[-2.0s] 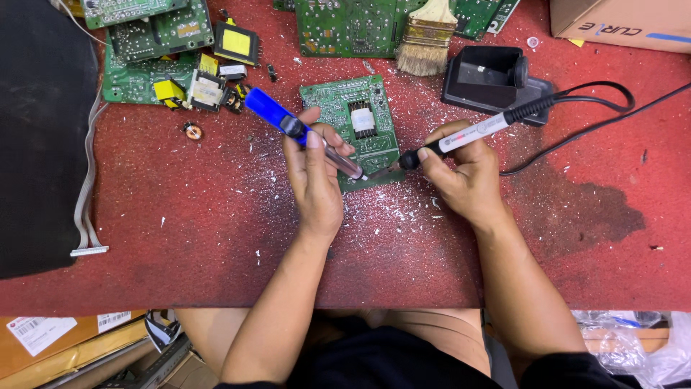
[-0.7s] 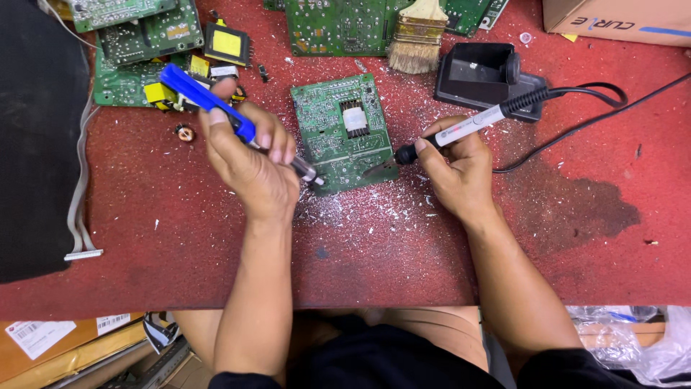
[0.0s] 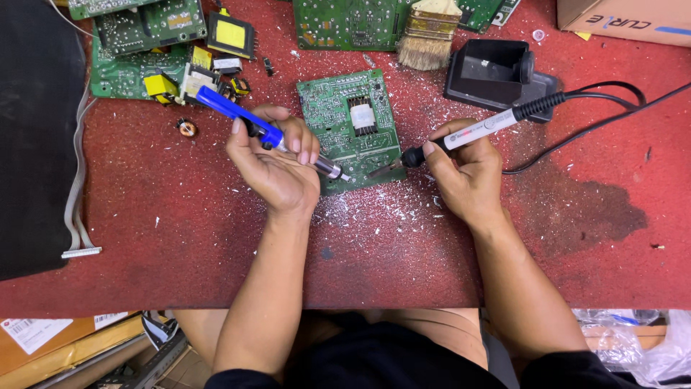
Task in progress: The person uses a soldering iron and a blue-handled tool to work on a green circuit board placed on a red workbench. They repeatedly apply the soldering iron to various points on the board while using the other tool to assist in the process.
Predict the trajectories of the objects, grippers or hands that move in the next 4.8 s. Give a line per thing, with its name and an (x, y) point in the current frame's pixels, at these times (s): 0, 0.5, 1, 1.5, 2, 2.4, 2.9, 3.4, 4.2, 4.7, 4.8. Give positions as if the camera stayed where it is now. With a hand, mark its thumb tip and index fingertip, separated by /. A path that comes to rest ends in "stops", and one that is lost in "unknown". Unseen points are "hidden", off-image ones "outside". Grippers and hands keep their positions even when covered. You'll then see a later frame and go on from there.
blue and silver desoldering pump: (273, 136) (283, 140) (288, 142) (288, 143) (289, 143) (291, 135) (277, 128) (283, 150) (292, 153) stops
white and black corded soldering iron: (468, 134) (459, 154) (449, 166) (450, 169) (460, 157) (463, 155) (463, 151) (467, 160) (469, 166) stops
left hand: (233, 124)/(280, 113) (253, 126)/(298, 120) (264, 130)/(307, 123) (265, 132)/(308, 124) (267, 135)/(307, 124) (285, 133)/(299, 108) (280, 127)/(274, 99) (288, 152)/(276, 122) (298, 156)/(286, 124) stops
right hand: (430, 147)/(436, 138) (418, 163)/(426, 153) (405, 174)/(409, 161) (408, 179)/(405, 165) (420, 170)/(415, 157) (424, 168)/(418, 155) (424, 165)/(417, 153) (428, 172)/(421, 160) (429, 177)/(424, 166) stops

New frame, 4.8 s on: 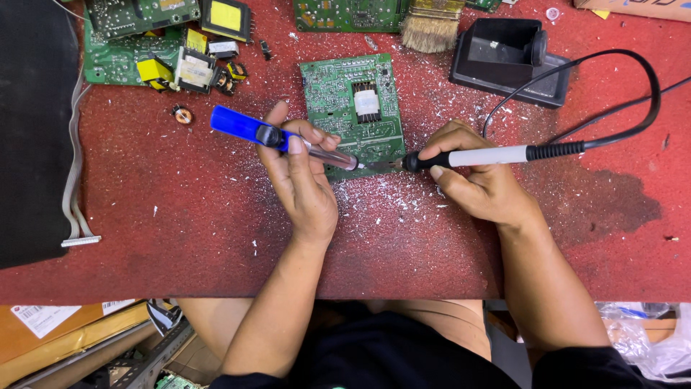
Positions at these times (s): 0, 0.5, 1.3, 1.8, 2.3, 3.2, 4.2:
blue and silver desoldering pump: (288, 142) (286, 140) (316, 144) (253, 180) (263, 118) (276, 124) (289, 115)
white and black corded soldering iron: (475, 157) (466, 181) (513, 137) (487, 134) (487, 135) (471, 152) (482, 140)
green circuit board with white transformer: (354, 117) (354, 117) (354, 117) (354, 117) (354, 117) (352, 110) (347, 95)
left hand: (294, 145)/(281, 111) (292, 144)/(279, 110) (329, 146)/(325, 114) (174, 215)/(274, 188) (239, 100)/(228, 53) (246, 119)/(288, 95) (280, 119)/(292, 86)
right hand: (431, 169)/(424, 156) (425, 184)/(418, 175) (472, 142)/(466, 128) (446, 145)/(439, 138) (444, 145)/(436, 138) (427, 158)/(423, 147) (437, 143)/(435, 134)

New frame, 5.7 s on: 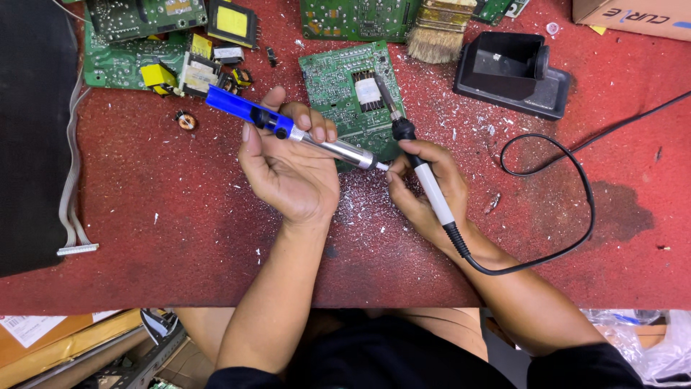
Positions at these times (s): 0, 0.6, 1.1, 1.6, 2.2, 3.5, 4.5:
white and black corded soldering iron: (428, 180) (496, 155) (492, 139) (493, 140) (488, 143) (484, 144) (480, 165)
left hand: (247, 131)/(278, 93) (260, 127)/(273, 92) (279, 126)/(290, 93) (282, 127)/(290, 94) (288, 127)/(297, 94) (304, 128)/(305, 95) (307, 128)/(304, 94)
right hand: (390, 173)/(404, 143) (462, 147)/(455, 124) (460, 134)/(445, 131) (460, 135)/(445, 133) (452, 139)/(439, 136) (447, 147)/(434, 140) (442, 164)/(429, 153)

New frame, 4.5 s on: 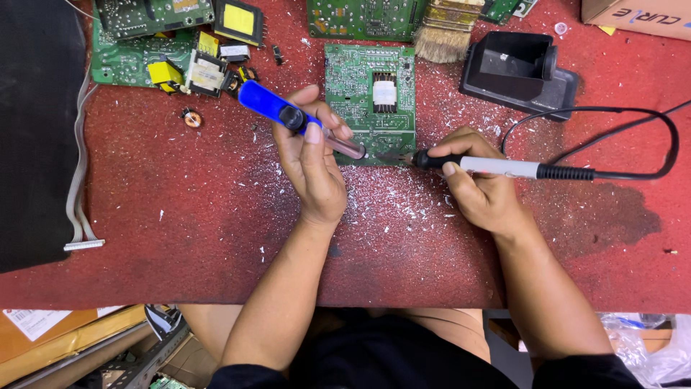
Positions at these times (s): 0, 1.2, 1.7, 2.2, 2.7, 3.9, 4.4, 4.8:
blue and silver desoldering pump: (308, 123) (277, 113) (282, 114) (336, 127) (297, 113) (313, 117) (311, 113) (315, 104)
white and black corded soldering iron: (486, 165) (510, 152) (543, 141) (476, 138) (535, 142) (509, 164) stops
green circuit board with white transformer: (370, 105) (377, 106) (386, 105) (362, 111) stops
left hand: (313, 126)/(311, 92) (285, 113)/(272, 84) (292, 112)/(279, 81) (347, 126)/(340, 93) (302, 113)/(283, 80) (324, 119)/(310, 88) (321, 113)/(303, 76) (321, 107)/(302, 71)
right hand: (447, 164)/(434, 153) (473, 149)/(460, 147) (519, 118)/(509, 110) (443, 125)/(443, 107) (498, 130)/(483, 130) (469, 149)/(460, 144) stops

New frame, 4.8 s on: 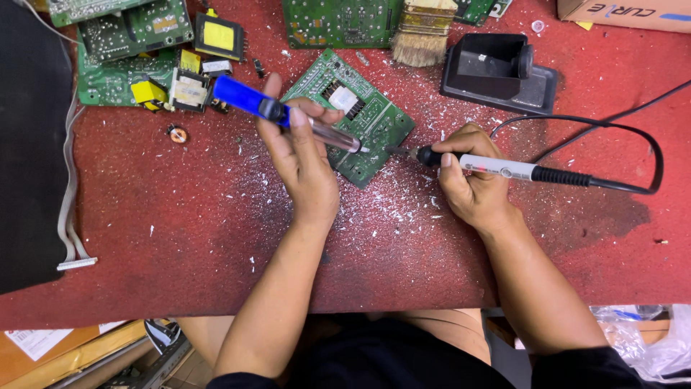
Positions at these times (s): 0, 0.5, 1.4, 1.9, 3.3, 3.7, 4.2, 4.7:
blue and silver desoldering pump: (290, 117) (310, 101) (325, 107) (359, 110) (295, 117) (264, 113) (254, 82) (271, 123)
white and black corded soldering iron: (485, 164) (485, 164) (489, 159) (546, 122) (509, 133) (507, 142) (486, 153) (480, 153)
left hand: (296, 119)/(275, 85) (319, 101)/(301, 68) (335, 110)/(317, 75) (375, 113)/(372, 81) (279, 90)/(309, 77) (240, 100)/(264, 67) (269, 89)/(232, 38) (250, 113)/(303, 129)
right hand: (444, 154)/(436, 148) (447, 155)/(438, 142) (446, 154)/(459, 112) (506, 117)/(511, 94) (476, 119)/(480, 110) (471, 129)/(465, 129) (453, 146)/(444, 142) (443, 148)/(435, 147)

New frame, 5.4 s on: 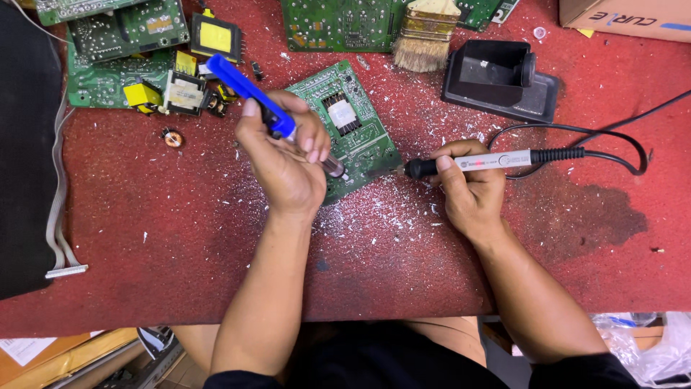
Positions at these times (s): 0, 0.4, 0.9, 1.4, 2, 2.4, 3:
blue and silver desoldering pump: (283, 123) (299, 125) (312, 128) (314, 128) (312, 129) (279, 126) (286, 152)
white and black corded soldering iron: (479, 162) (478, 168) (476, 174) stops
left hand: (248, 106)/(300, 103) (272, 109)/(322, 112) (289, 113)/(338, 119) (295, 113)/(342, 120) (290, 115)/(339, 117) (290, 128)/(283, 94) (293, 156)/(283, 121)
right hand: (444, 157)/(436, 155) (441, 162)/(434, 158) (435, 172)/(428, 164) (429, 175)/(425, 166) stops

